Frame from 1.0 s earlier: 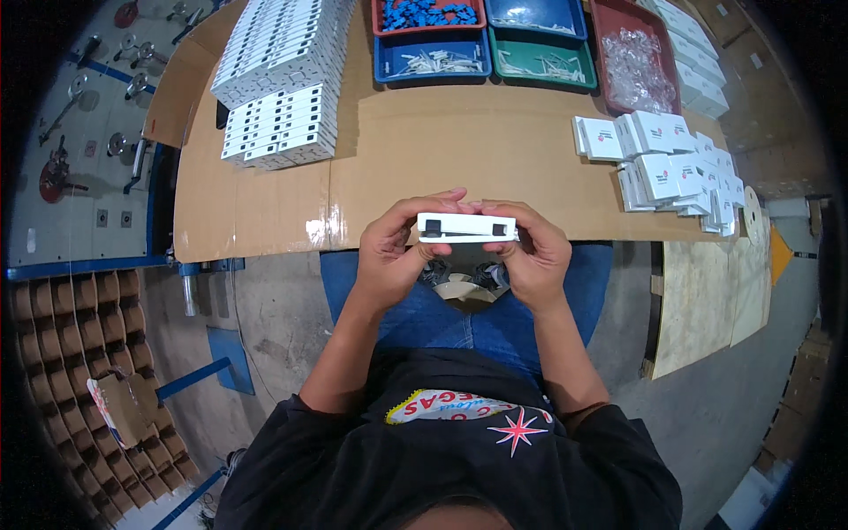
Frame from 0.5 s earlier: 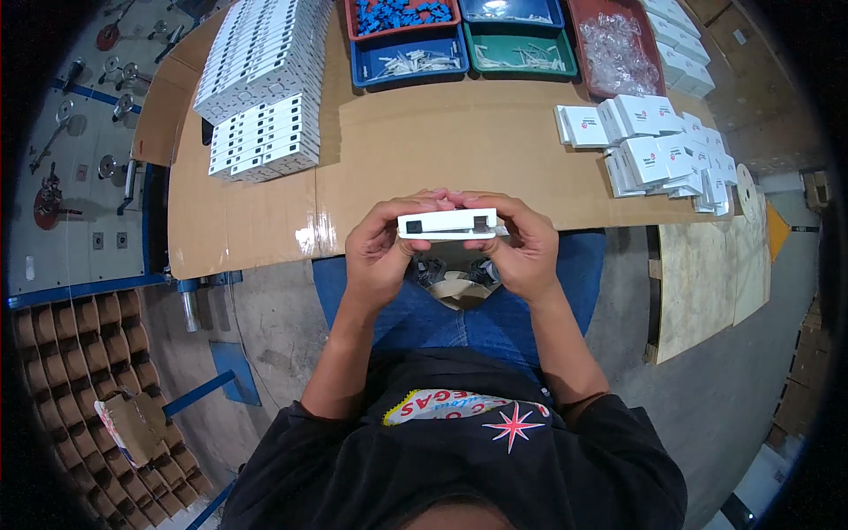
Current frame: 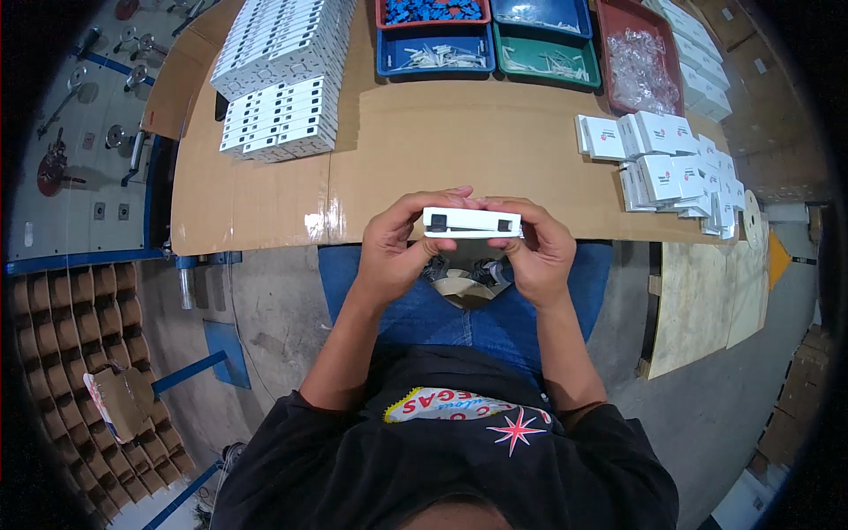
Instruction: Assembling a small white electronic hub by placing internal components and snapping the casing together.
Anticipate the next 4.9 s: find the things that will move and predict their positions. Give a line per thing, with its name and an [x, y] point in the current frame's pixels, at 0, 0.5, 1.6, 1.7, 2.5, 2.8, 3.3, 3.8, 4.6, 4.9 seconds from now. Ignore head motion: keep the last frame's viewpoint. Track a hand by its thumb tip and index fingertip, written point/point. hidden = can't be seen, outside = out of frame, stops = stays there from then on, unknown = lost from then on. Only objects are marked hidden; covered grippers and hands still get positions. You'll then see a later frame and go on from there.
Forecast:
small white plastic hub casing: [472, 223] [466, 224] [471, 219] [472, 218] [481, 225] [485, 232] stops
left hand: [456, 241]/[455, 205] [452, 241]/[451, 207] [459, 243]/[454, 193] [460, 243]/[455, 190] [463, 246]/[460, 205] [468, 258]/[460, 195] [472, 265]/[467, 206] [474, 266]/[472, 215] [469, 263]/[465, 214] [467, 262]/[464, 217]

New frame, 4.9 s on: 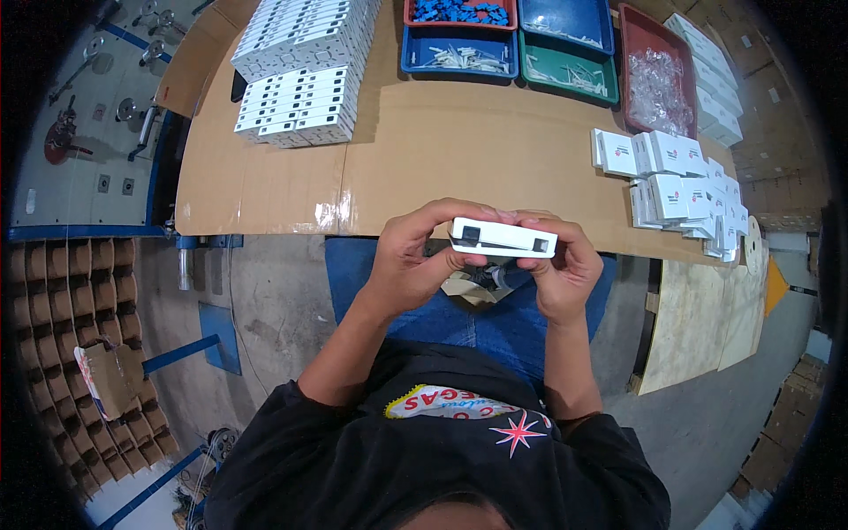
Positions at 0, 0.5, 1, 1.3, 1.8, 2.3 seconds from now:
small white plastic hub casing: [504, 238] [502, 240] [503, 238] [501, 237] [500, 237] [490, 213]
left hand: [483, 263]/[484, 218] [481, 258]/[484, 216] [483, 259]/[486, 215] [483, 257]/[488, 215] [480, 254]/[486, 216] [484, 224]/[484, 192]
right hand: [510, 259]/[525, 223] [508, 261]/[524, 221] [511, 257]/[524, 224] [510, 256]/[523, 223] [508, 256]/[522, 220] [520, 205]/[499, 197]

